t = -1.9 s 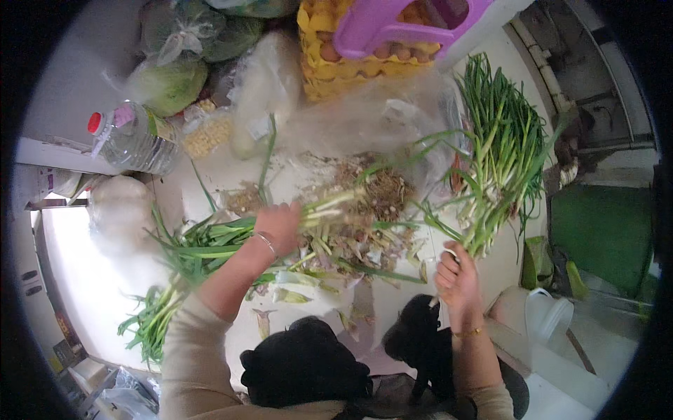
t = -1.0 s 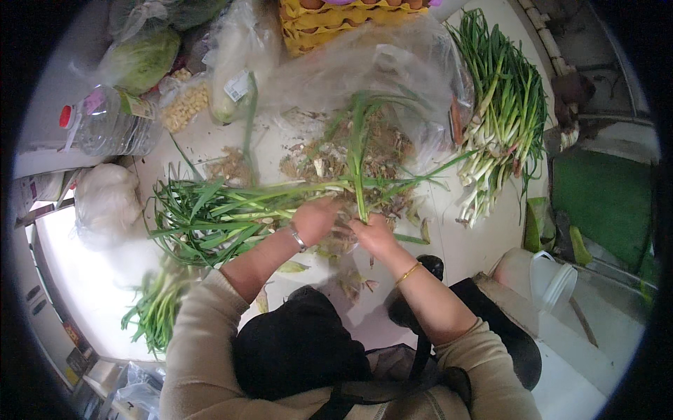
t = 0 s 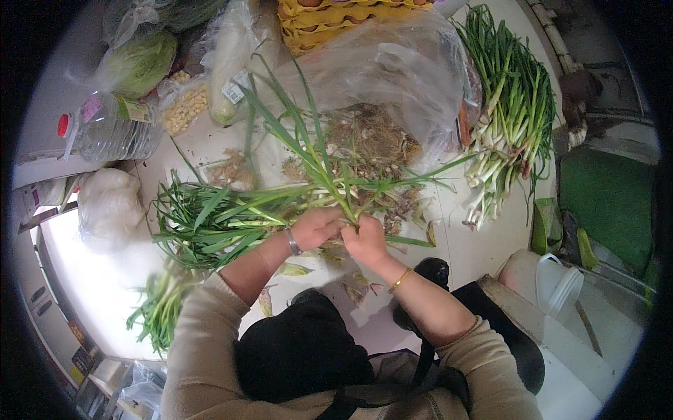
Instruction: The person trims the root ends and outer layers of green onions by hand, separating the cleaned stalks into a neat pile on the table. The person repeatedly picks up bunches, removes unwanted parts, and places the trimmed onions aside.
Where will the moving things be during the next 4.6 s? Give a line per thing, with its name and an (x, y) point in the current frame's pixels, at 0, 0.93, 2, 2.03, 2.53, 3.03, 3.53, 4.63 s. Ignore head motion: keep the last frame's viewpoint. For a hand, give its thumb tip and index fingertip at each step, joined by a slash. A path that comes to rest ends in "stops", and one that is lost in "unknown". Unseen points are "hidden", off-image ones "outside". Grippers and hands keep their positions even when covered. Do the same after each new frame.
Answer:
bunch of trimmed green onions: (324, 173) (391, 150) (275, 213) (275, 214) (325, 180) (330, 173) (334, 173) (341, 158)
left hand: (341, 227)/(349, 217) (310, 203)/(310, 181) (249, 228)/(240, 229) (246, 221)/(238, 222) (318, 213)/(321, 214) (301, 190)/(306, 201) (326, 229)/(317, 231) (337, 246)/(332, 248)
right hand: (345, 225)/(349, 227) (407, 193)/(413, 190) (321, 246)/(318, 235) (323, 244)/(321, 238) (332, 226)/(326, 234) (333, 221)/(331, 232) (336, 215)/(334, 220) (334, 203)/(327, 207)

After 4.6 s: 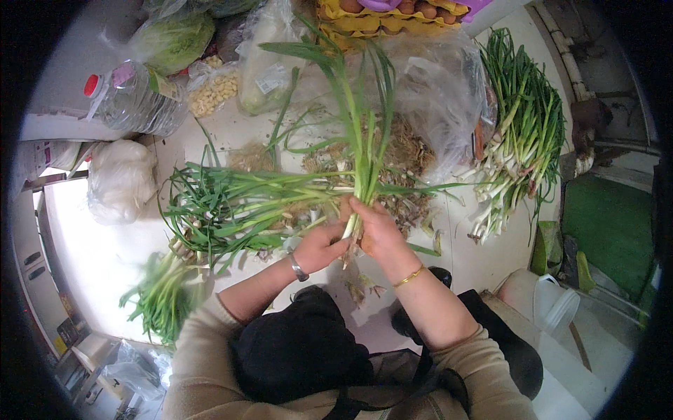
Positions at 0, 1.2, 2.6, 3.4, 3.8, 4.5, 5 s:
bunch of trimmed green onions: (364, 157) (400, 160) (373, 166) (415, 147) (371, 167) (384, 162) (435, 137)
left hand: (351, 241)/(345, 243) (320, 193)/(324, 182) (361, 230)/(361, 220) (330, 194)/(340, 178) (373, 247)/(388, 239) (381, 282)/(388, 275) (362, 286)/(374, 280)
right hand: (353, 198)/(346, 202) (389, 204)/(384, 209) (376, 224)/(376, 225) (417, 195)/(415, 193) (383, 218)/(378, 224) (382, 221)/(380, 220) (426, 188)/(424, 184)

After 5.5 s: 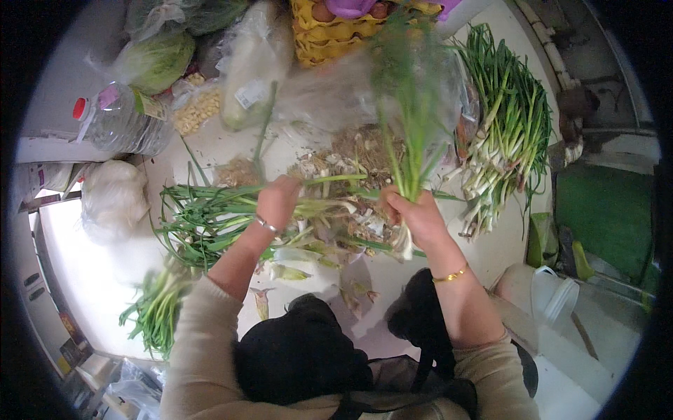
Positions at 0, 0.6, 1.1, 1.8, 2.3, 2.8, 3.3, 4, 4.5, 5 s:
bunch of trimmed green onions: (410, 142) (374, 152) (398, 147) (409, 145) (350, 167) (357, 159) (349, 154) (365, 146) stops
left hand: (297, 191)/(297, 185) (317, 251)/(329, 240) (346, 230)/(350, 223) (291, 206)/(295, 198) (319, 205)/(324, 186) (337, 250)/(335, 241) (344, 240)/(342, 241) (338, 245)/(332, 247) (346, 247)/(347, 256) (331, 236)/(341, 248)
right hand: (390, 193)/(387, 198) (362, 188)/(360, 189) (388, 171)/(381, 173) (393, 189)/(391, 189) (353, 222)/(353, 223) (348, 208)/(344, 208) (339, 210)/(340, 208) (357, 196)/(349, 196) stops

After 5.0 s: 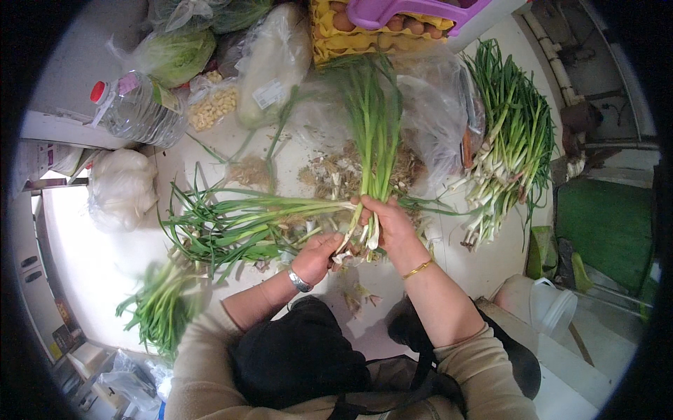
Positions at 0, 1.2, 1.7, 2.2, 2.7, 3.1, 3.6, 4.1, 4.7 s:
bunch of trimmed green onions: (376, 155) (378, 154) (375, 155) (377, 155) (378, 155) (389, 157) (384, 161) (346, 175) (353, 172)
left hand: (340, 236)/(349, 248) (348, 244)/(340, 254) (336, 252)/(343, 256) (343, 250)/(338, 259) (335, 258)/(334, 261) (313, 222)/(313, 215) (306, 217)/(313, 208) (322, 206)/(324, 192) (330, 218)/(329, 216)
right hand: (364, 195)/(357, 198) (364, 197)/(360, 198) (360, 198)/(355, 199) (362, 202)/(360, 202) (368, 199)/(361, 196) (384, 204)/(377, 193) (375, 217)/(374, 216) (347, 229)/(344, 224) (348, 218)/(346, 217)

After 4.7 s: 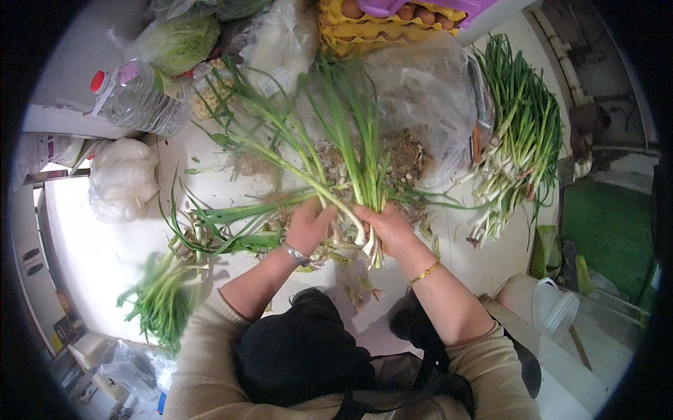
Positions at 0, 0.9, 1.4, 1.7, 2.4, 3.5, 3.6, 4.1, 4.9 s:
left hand: (334, 210)/(334, 207) (338, 263)/(330, 248) (333, 256)/(331, 252) (317, 239)/(317, 244) (336, 232)/(338, 228) (302, 222)/(302, 214) (299, 218)/(299, 211) (338, 223)/(343, 229) (339, 237)/(333, 243)
right hand: (354, 210)/(351, 209) (339, 213)/(338, 205) (339, 213)/(338, 210) (343, 211)/(340, 205) (352, 214)/(348, 203) (351, 208)/(346, 202) (351, 208)/(346, 202) (342, 212)/(338, 206) (342, 210)/(339, 203)

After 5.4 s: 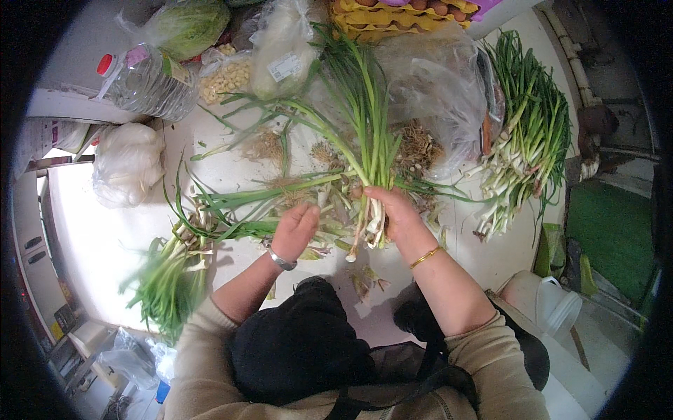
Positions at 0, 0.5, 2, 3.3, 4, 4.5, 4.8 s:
bunch of trimmed green onions: (375, 147) (382, 137) (573, 125) hidden hidden hidden hidden
single thick green onion: (289, 188) (289, 188) (314, 187) (306, 158) (310, 153) (332, 141) (335, 132)
left hand: (318, 214)/(322, 220) (339, 253)/(334, 250) (306, 197)/(302, 191) (327, 194)/(332, 194) (341, 229)/(342, 223) (345, 254)/(347, 252) (345, 260)/(346, 257)
right hand: (366, 189)/(360, 186) (379, 175)/(371, 176) (570, 157)/(578, 159) (356, 214)/(345, 228) (354, 195)/(350, 204) (356, 180)/(345, 191) (363, 173)/(359, 182)

